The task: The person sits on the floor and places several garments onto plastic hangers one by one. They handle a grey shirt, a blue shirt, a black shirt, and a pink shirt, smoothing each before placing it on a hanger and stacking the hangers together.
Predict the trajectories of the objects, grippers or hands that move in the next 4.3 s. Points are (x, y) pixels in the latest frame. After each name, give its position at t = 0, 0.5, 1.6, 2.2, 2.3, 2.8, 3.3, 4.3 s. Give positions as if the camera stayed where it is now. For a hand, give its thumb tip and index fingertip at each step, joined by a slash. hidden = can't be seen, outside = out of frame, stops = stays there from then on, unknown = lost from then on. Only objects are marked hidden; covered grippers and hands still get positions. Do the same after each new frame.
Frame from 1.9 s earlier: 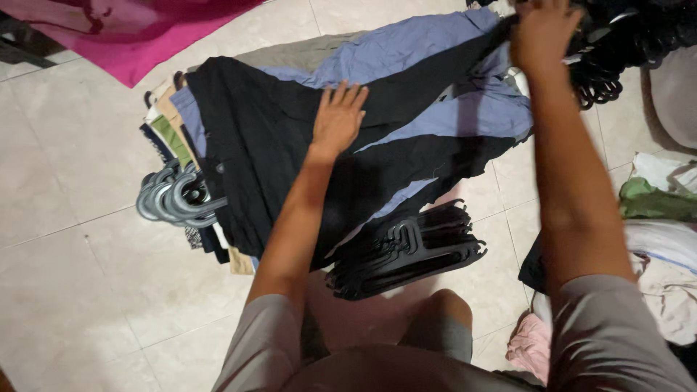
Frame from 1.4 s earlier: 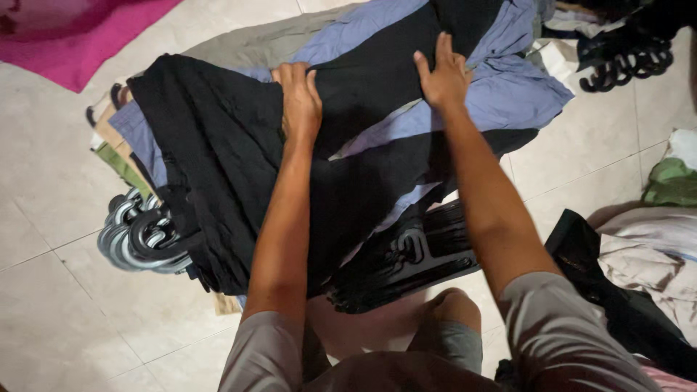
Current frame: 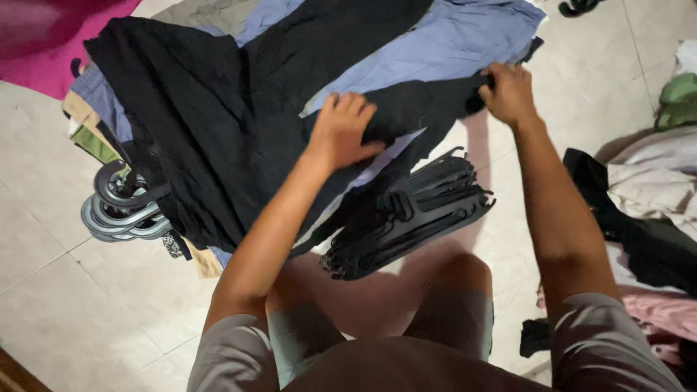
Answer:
black trousers: (283, 114) (302, 88) (299, 88) (313, 106) (310, 103) (319, 94) outside outside
left hand: (363, 134)/(359, 104) (359, 99)/(364, 73) (315, 98)/(304, 76) (185, 121)/(141, 99) (183, 120)/(137, 99) (170, 117)/(121, 95) (162, 108)/(115, 86) (383, 308)/(380, 285)
right hand: (483, 87)/(485, 76) (493, 12)/(492, 4) (400, 26)/outside (299, 10)/(306, 5) outside (249, 65)/(255, 19) (288, 79)/(292, 53) (467, 323)/(472, 308)

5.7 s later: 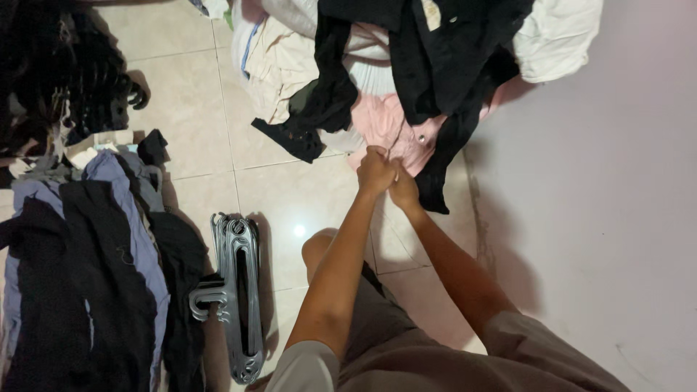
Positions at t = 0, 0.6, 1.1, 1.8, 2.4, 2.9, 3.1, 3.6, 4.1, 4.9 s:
light pink shorts: (394, 131) (382, 230) (341, 326) (303, 363) (296, 334) (308, 331) (320, 316) (321, 304) (312, 345) (332, 332)
left hand: (399, 161)/(381, 152) (357, 244)/(349, 226) outside/(311, 365) outside outside outside outside (266, 374)/(266, 369) outside/(375, 368) (301, 363)/(290, 344)
right hand: (388, 174)/(394, 161) (340, 274)/(346, 272) outside (262, 360)/(233, 328) (343, 288)/(338, 271) (363, 255)/(355, 249) (359, 244)/(369, 238) (357, 273)/(360, 232) (307, 336)/(300, 313) (321, 348)/(309, 340)

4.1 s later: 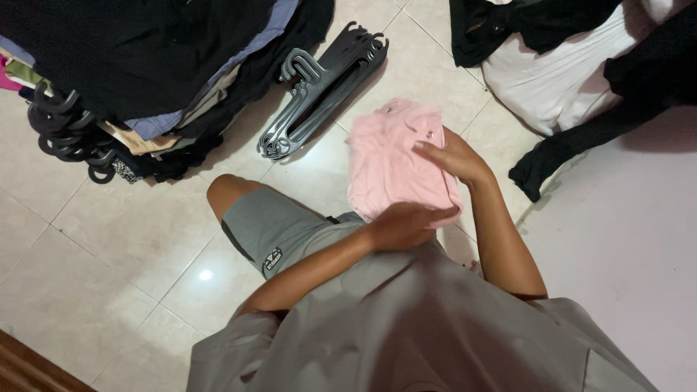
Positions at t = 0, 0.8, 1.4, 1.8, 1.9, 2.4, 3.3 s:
light pink shorts: (401, 163) (435, 165) (497, 186) (511, 144) (510, 142) (429, 172) (396, 169)
left hand: (431, 230)/(456, 208) (390, 163)/(390, 146) (385, 123)/(398, 109) (290, 94)/(289, 36) (289, 109)/(269, 42) (345, 125)/(333, 105) (392, 179)/(396, 156)
right hand: (422, 146)/(421, 131) (472, 144)/(457, 136) (634, 182)/(619, 155) outside outside (516, 134)/(528, 127) (397, 204)/(396, 197)

